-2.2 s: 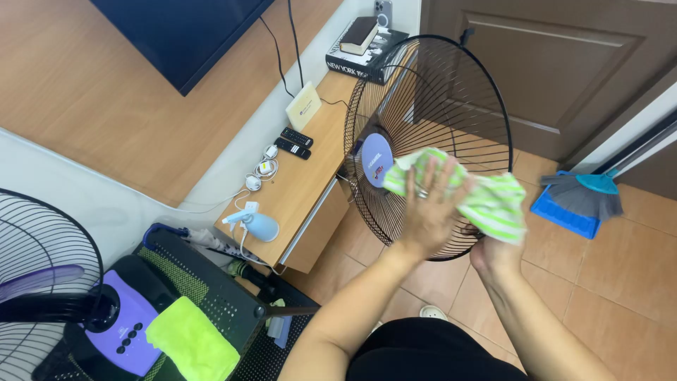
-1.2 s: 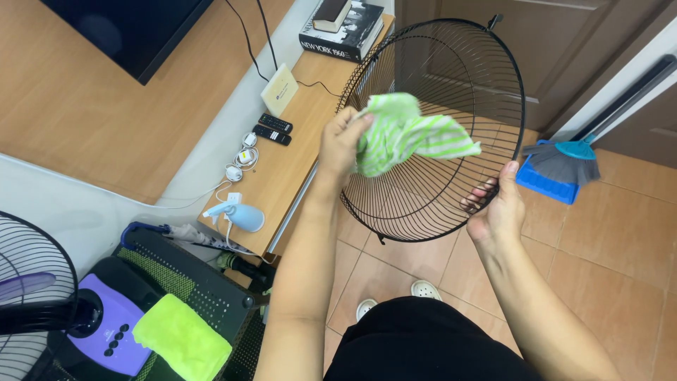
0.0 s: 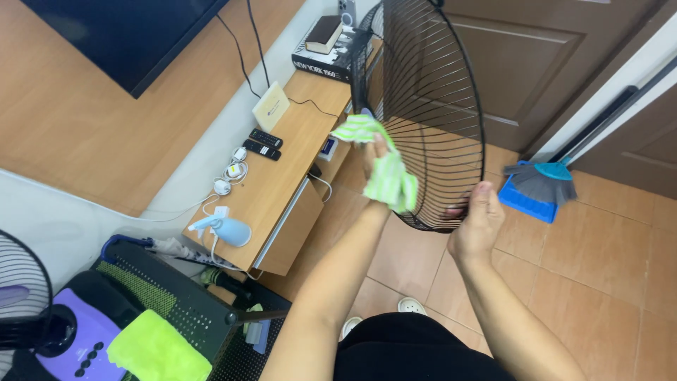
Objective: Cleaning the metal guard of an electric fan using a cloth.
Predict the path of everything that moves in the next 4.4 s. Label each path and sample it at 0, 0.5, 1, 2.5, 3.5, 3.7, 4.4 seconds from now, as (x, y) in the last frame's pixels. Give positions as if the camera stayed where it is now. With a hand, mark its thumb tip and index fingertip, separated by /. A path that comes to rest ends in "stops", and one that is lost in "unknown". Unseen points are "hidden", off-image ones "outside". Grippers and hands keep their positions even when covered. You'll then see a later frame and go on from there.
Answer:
black wire fan guard: (418, 114) (399, 141) (395, 135) (418, 133) (387, 170) (392, 167) (392, 126)
green and white striped cloth: (381, 164) (399, 141) (390, 169) (373, 109) (371, 107) (376, 115) (407, 159)
left hand: (375, 135)/(390, 148) (417, 127)/(414, 101) (404, 144)/(389, 118) (396, 98)/(399, 63) (428, 66)/(404, 75) (431, 79)/(408, 87) (426, 188)/(427, 160)
right hand: (486, 183)/(464, 196) (474, 179)/(461, 196) (487, 181)/(469, 200) (540, 206)/(509, 175) (491, 199)/(472, 211) (477, 182)/(465, 184) (499, 174)/(462, 171)

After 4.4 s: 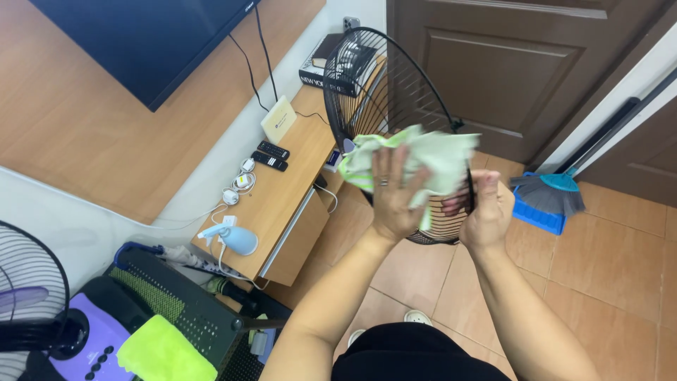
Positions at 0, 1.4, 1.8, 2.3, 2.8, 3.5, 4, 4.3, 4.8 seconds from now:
black wire fan guard: (396, 132) (393, 115) (412, 110) (408, 121) (398, 152) (409, 135) (420, 136) (419, 169) (406, 158)
green and white striped cloth: (410, 164) (435, 161) (387, 130) (369, 105) (409, 129) (383, 109) (351, 100) (345, 128) (397, 137)
left hand: (429, 192)/(430, 164) (492, 212)/(509, 184) (433, 156)/(445, 138) (380, 106)/(366, 78) (474, 168)/(485, 137) (478, 134)/(486, 92) (397, 118)/(388, 68) (366, 49)/(355, 83) (482, 98)/(447, 117)
right hand: (500, 177)/(464, 176) (538, 176)/(498, 160) (527, 183)/(496, 191) (491, 196)/(481, 203) (507, 191)/(495, 205) (522, 190)/(508, 205) (536, 195)/(522, 212) (535, 206)/(520, 220) (469, 159)/(456, 166)

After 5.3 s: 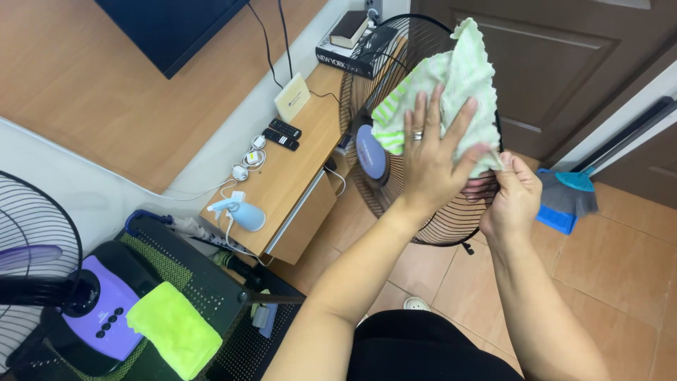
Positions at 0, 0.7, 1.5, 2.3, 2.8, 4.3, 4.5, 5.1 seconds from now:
black wire fan guard: (419, 130) (433, 126) (423, 113) (442, 123) (449, 69) (448, 119) (436, 120) (438, 159)
green and white striped cloth: (442, 104) (407, 134) (406, 167) (379, 131) (404, 143) (423, 175) (419, 155) (410, 150)
left hand: (486, 147)/(474, 101) (414, 151)/(405, 126) (407, 149)/(389, 132) (405, 126)/(376, 105) (416, 172)/(427, 141) (449, 154)/(417, 126) (453, 144)/(438, 124) (414, 165)/(413, 131)
right hand: (503, 153)/(486, 160) (512, 162)/(486, 173) (473, 185)/(470, 204) (439, 201)/(466, 209) (471, 109)/(458, 86) (494, 174)/(465, 159) (450, 197)/(443, 175) (428, 226)/(420, 183)

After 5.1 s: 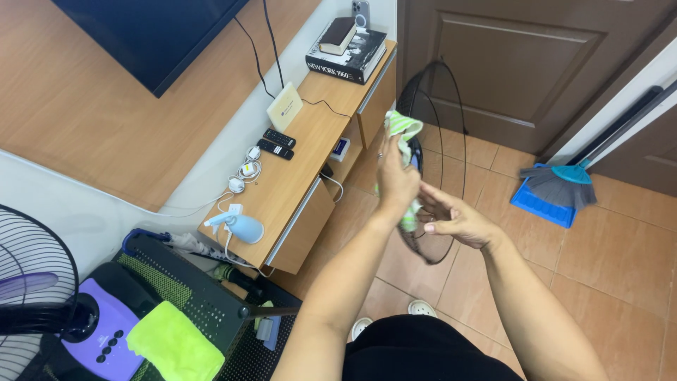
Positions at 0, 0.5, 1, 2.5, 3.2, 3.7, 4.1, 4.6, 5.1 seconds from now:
black wire fan guard: (429, 161) (451, 165) (437, 143) (453, 109) (492, 108) (465, 129) (450, 134) (445, 134) (426, 136)
green and white striped cloth: (402, 153) (428, 193) (420, 169) (416, 179) (423, 157) (401, 179) (420, 178) (428, 173) (405, 177)
left hand: (407, 169)/(404, 135) (444, 234)/(448, 213) (467, 177)/(451, 144) (408, 139)/(378, 92) (449, 182)/(464, 161) (417, 157)/(420, 136) (468, 186)/(442, 147) (458, 212)/(452, 172) (419, 159)/(403, 132)
right hand: (424, 228)/(414, 186) (498, 146)/(486, 131) (501, 165)/(470, 141) (415, 217)/(408, 193) (494, 117)/(500, 94) (498, 157)/(485, 129) (498, 164)/(481, 138) (499, 169)/(471, 144) (443, 196)/(434, 169)

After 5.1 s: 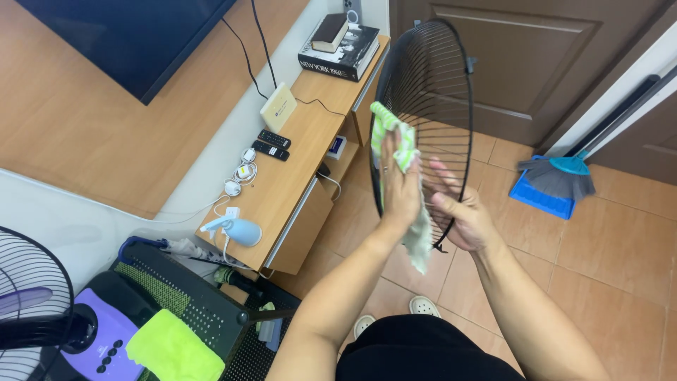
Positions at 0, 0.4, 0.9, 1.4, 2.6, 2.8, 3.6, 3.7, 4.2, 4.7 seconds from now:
black wire fan guard: (422, 132) (440, 108) (455, 150) (406, 185) (365, 140) (377, 137) (400, 117) (399, 121) (389, 124) (383, 131)
green and white striped cloth: (401, 175) (407, 141) (360, 136) (346, 121) (412, 152) (372, 121) (351, 171) (347, 154) (338, 144) (347, 137)
left hand: (415, 156)/(398, 128) (427, 153)/(394, 99) (368, 148)/(370, 122) (357, 134)/(374, 114) (438, 176)/(450, 150) (397, 131)/(382, 104) (366, 186)/(361, 149) (354, 160)/(340, 135) (361, 155)/(354, 127) (372, 144)/(381, 128)
right hand: (441, 193)/(431, 166) (418, 211)/(408, 193) (455, 153)/(483, 97) (469, 146)/(459, 122) (483, 156)/(492, 127) (487, 164)/(502, 134) (529, 156)/(542, 130) (526, 159)/(536, 132) (513, 158)/(523, 131) (510, 166)/(518, 136)

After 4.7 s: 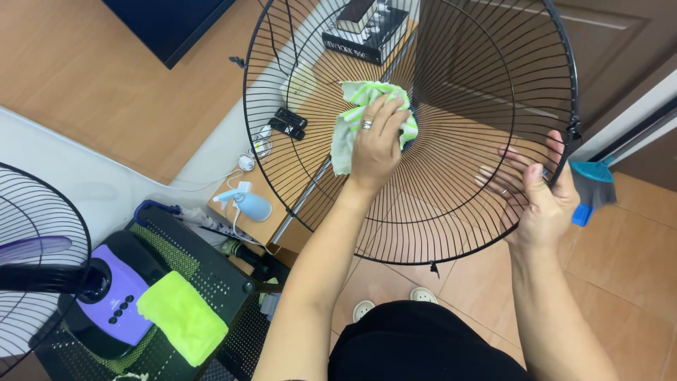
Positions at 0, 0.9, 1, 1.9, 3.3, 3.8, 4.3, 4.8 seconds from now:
black wire fan guard: (407, 116) (395, 110) (400, 107) (397, 94) (420, 69) (441, 64) (448, 72) (447, 76)
green and white striped cloth: (370, 120) (359, 126) (353, 137) (375, 135) (399, 120) (381, 117) (353, 110) (353, 115)
left hand: (394, 129)/(405, 113) (370, 134)/(363, 102) (365, 133)/(351, 106) (392, 138)/(398, 109) (412, 116)/(415, 85) (389, 125)/(403, 101) (350, 113)/(355, 80) (355, 119)/(360, 92)
right hand: (536, 161)/(548, 131) (533, 168)/(547, 136) (542, 165)/(554, 137) (542, 170)/(553, 138) (571, 175)/(569, 146) (612, 176)/(607, 144) (613, 164)/(600, 140) (610, 169)/(597, 148)

